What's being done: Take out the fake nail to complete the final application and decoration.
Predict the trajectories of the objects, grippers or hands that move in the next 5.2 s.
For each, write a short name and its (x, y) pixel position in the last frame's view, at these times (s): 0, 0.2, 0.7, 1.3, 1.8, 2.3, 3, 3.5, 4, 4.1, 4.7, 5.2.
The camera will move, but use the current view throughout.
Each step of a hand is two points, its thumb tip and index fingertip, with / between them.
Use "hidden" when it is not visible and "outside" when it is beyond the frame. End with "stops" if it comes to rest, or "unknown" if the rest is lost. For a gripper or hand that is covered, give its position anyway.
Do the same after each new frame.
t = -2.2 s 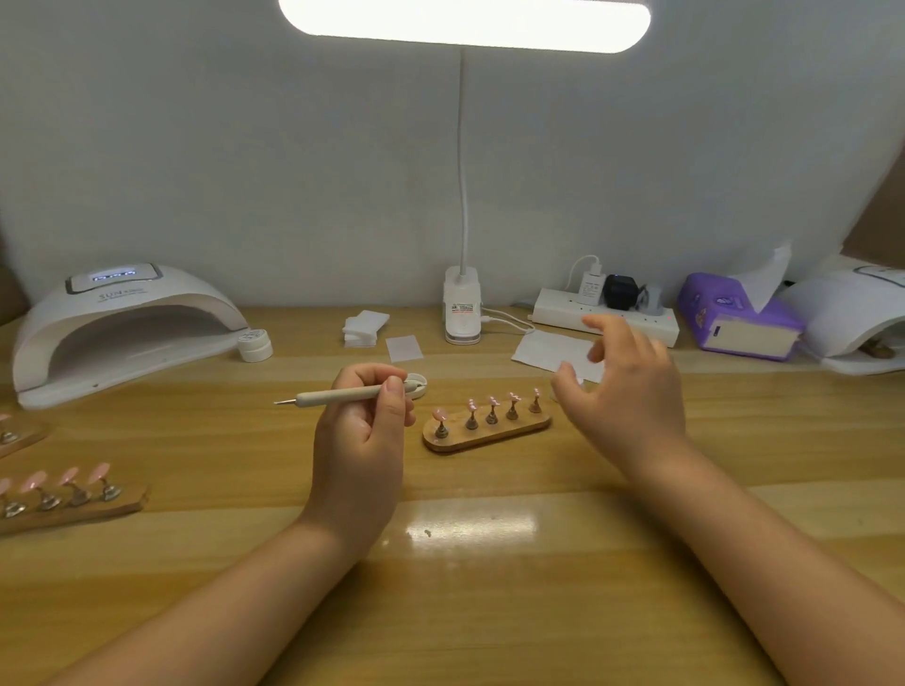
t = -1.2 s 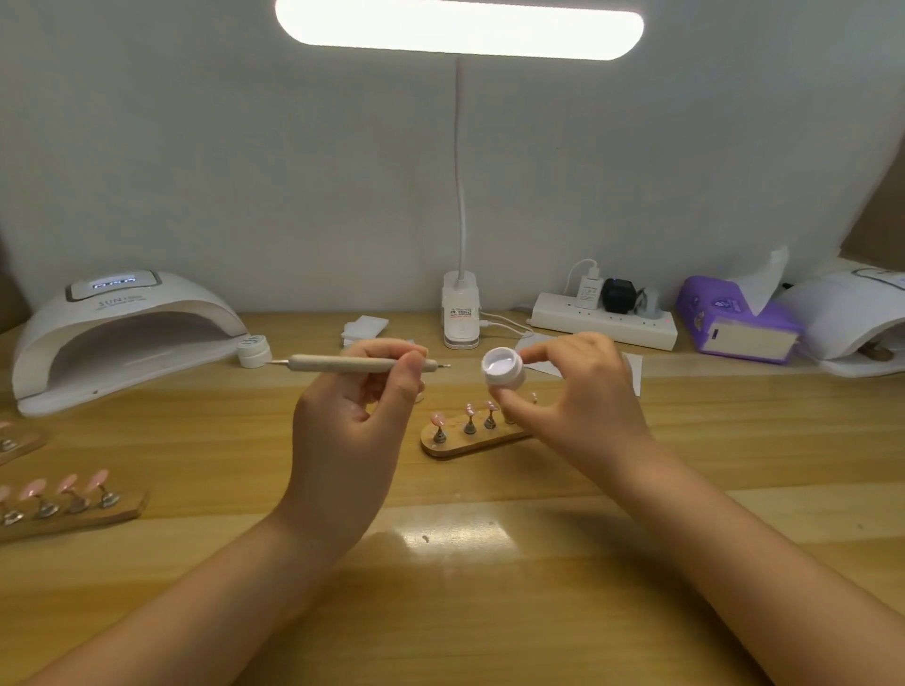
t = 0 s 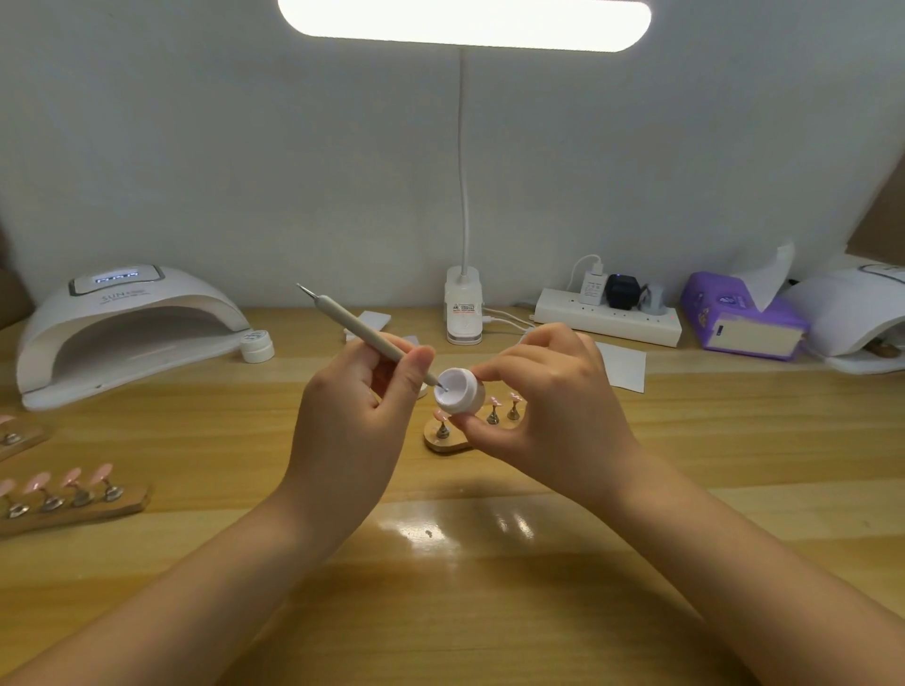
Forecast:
beige double-ended dotting pen: (372, 337) (374, 339) (375, 344) (379, 345) (357, 343) (356, 357) (334, 370) (327, 377) (327, 381) stops
small open white gel jar: (458, 390) (457, 390) (455, 394) (455, 394) (454, 390) (455, 385) (525, 336) (569, 382) stops
left hand: (425, 343)/(429, 357) (427, 347)/(431, 361) (429, 351)/(432, 371) (428, 353)/(434, 372) (389, 330)/(406, 358) (382, 334)/(400, 364) (363, 347)/(388, 359) (354, 365)/(376, 365) (356, 369)/(375, 369) (357, 371)/(375, 369) (361, 373)/(382, 374) (366, 374)/(378, 377)
right hand: (452, 415)/(473, 384) (451, 414)/(472, 383) (451, 418)/(472, 389) (449, 418)/(468, 389) (444, 417)/(468, 385) (444, 411)/(468, 378) (513, 346)/(530, 344) (561, 378)/(576, 383) (515, 378)/(522, 391) (465, 412)/(480, 433) (441, 429)/(444, 437) (436, 417)/(436, 421)

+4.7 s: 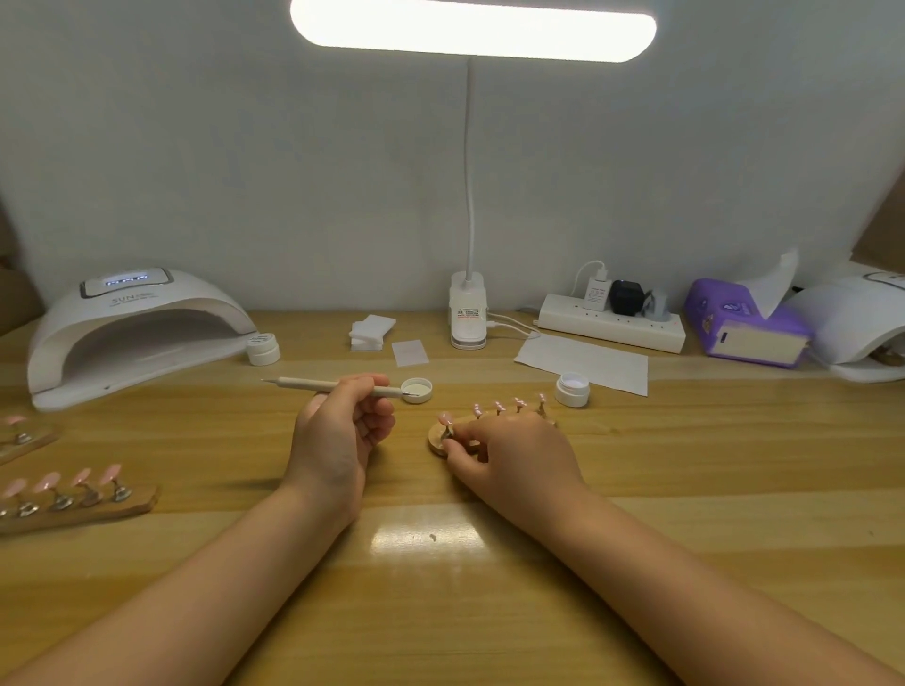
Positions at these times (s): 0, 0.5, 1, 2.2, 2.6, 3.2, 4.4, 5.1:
beige double-ended dotting pen: (341, 388) (339, 388) (340, 366) (365, 342) (367, 345) (372, 346) (368, 348) (370, 353)
pink fake nail on a metal peg: (448, 427) (448, 425) (463, 410) (475, 362) stops
left hand: (367, 377)/(387, 378) (371, 378)/(383, 381) (374, 354)/(387, 365) (434, 333)/(449, 328) (438, 337)/(449, 330) (436, 339)/(450, 337) (430, 336)/(444, 334) (435, 339)/(446, 342)
right hand: (445, 433)/(448, 441) (441, 421)/(440, 425) (458, 409)/(458, 423) (470, 369)/(462, 363) stops

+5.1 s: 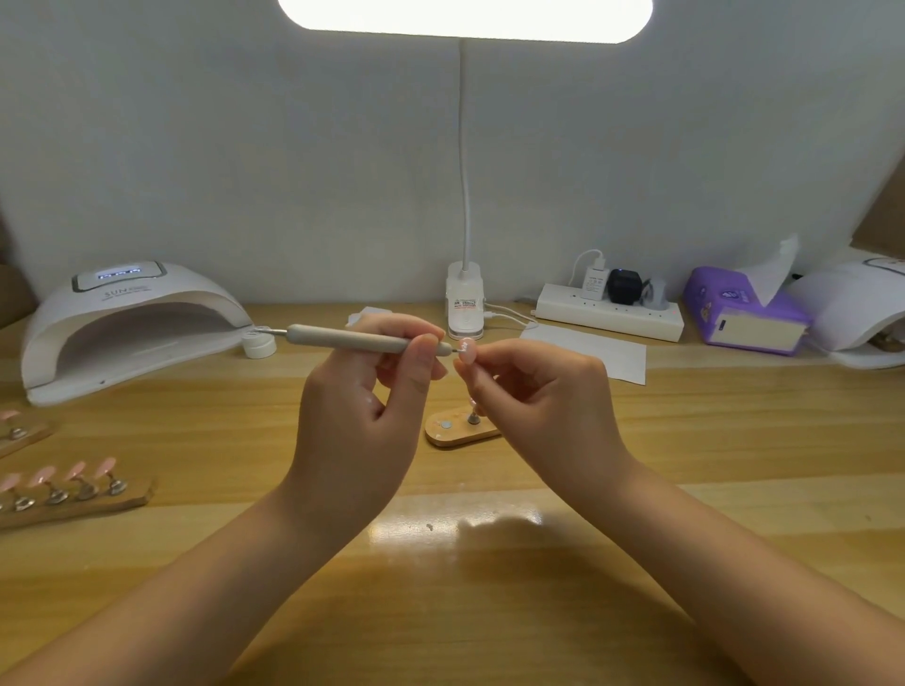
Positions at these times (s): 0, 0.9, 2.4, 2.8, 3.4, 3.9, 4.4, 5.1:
beige double-ended dotting pen: (362, 342) (357, 340) (355, 361) (350, 363) (319, 339) (337, 368) (326, 364) (361, 367)
pink fake nail on a metal peg: (467, 352) (468, 351) (467, 350) (466, 351) (454, 376) (443, 420) stops
left hand: (429, 328)/(440, 331) (422, 329)/(438, 333) (425, 342)/(443, 336) (421, 341)/(439, 340) (380, 317)/(401, 318) (383, 352)/(403, 349) (377, 346)/(396, 345) (400, 367)/(413, 386)
right hand: (464, 358)/(455, 354) (467, 359)/(458, 356) (463, 357)/(457, 347) (463, 357)/(457, 353) (448, 384)/(445, 387) (442, 409)/(435, 417) (500, 341)/(507, 348) (561, 391)/(602, 357)

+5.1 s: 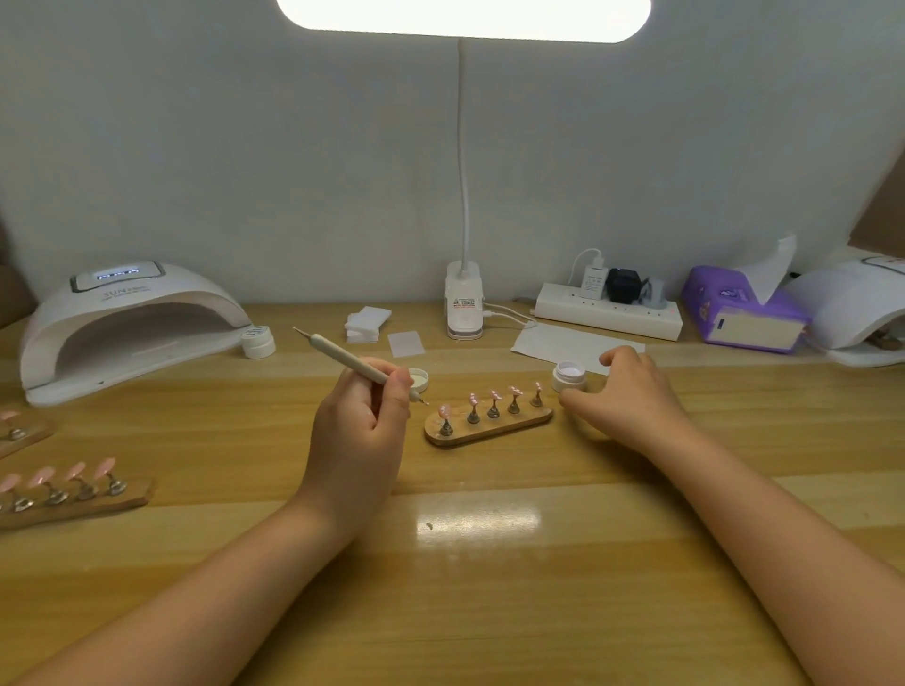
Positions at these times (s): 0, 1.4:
pink fake nail on a metal peg: (445, 420) (684, 417)
oval wooden nail holder: (488, 424) (744, 451)
left hand: (399, 367)/(413, 386) (424, 367)/(433, 384)
right hand: (561, 390)/(601, 356) (761, 478)/(807, 465)

